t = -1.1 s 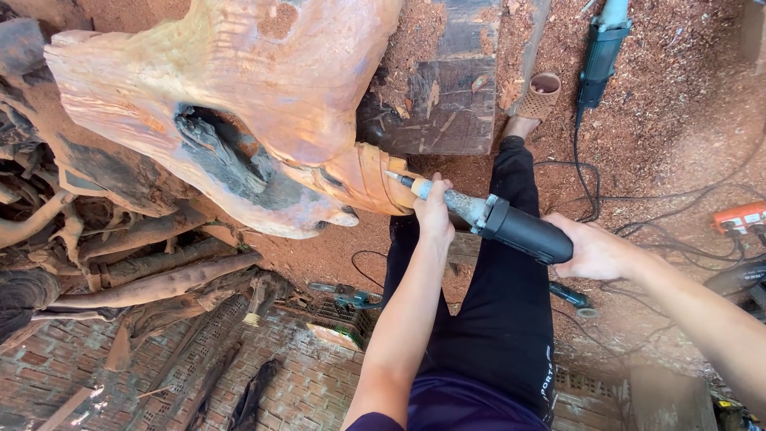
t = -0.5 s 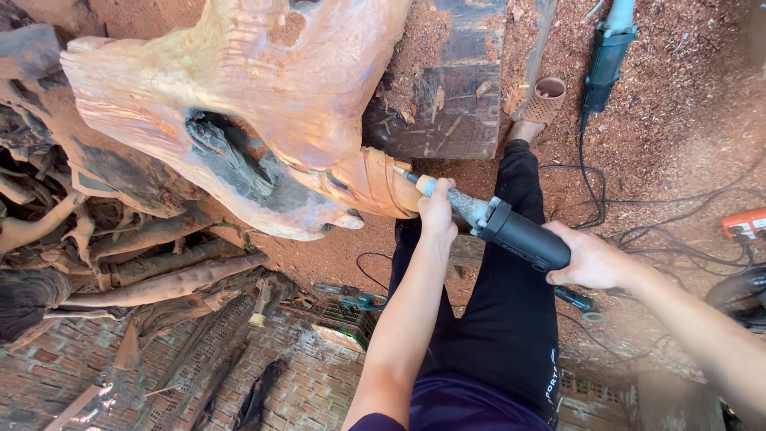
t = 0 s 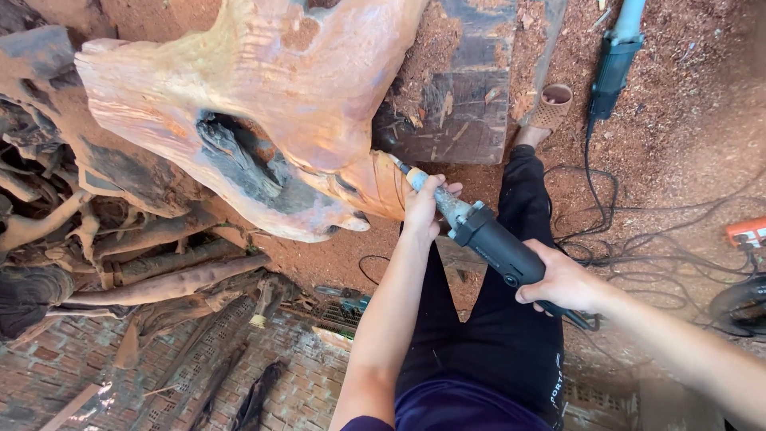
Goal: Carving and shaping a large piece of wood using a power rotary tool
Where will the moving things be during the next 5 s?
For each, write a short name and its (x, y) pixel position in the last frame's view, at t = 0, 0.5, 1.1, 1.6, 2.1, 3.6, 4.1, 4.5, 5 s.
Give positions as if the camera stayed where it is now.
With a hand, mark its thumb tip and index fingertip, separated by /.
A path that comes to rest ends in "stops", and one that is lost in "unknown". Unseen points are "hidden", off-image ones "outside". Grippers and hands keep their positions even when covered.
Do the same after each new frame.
black and grey rotary die grinder: (476, 225) (480, 220) (481, 201) (485, 180) (488, 173) (480, 150) (467, 206) (436, 238) (435, 238)
left hand: (442, 175)/(439, 182) (439, 175)/(437, 177) (440, 158)/(441, 163) (437, 141)/(439, 148) (441, 138)/(440, 144) (430, 124)/(434, 124) (420, 163)/(429, 151) (412, 171)/(419, 167) (409, 174)/(417, 167)
right hand: (518, 298)/(511, 257) (528, 286)/(524, 241) (539, 258)/(531, 217) (545, 235)/(537, 191) (547, 226)/(539, 179) (555, 195)/(536, 150) (526, 284)/(513, 228) (463, 318)/(454, 279) (463, 324)/(456, 281)

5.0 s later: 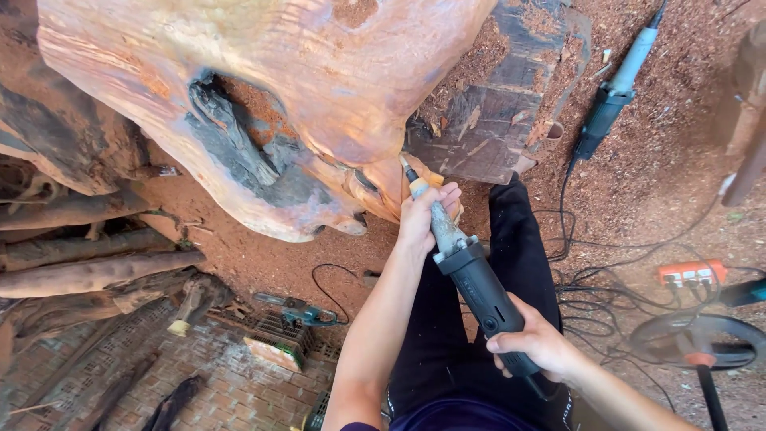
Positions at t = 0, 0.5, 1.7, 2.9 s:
black and grey rotary die grinder: (464, 261) (417, 336) (325, 361) (469, 375)
left hand: (440, 195)/(443, 188) (390, 268)/(393, 259) (300, 324)/(296, 322) (368, 321)/(369, 295)
right hand: (497, 349)/(481, 304) outside/(459, 361) outside (443, 394)/(462, 383)

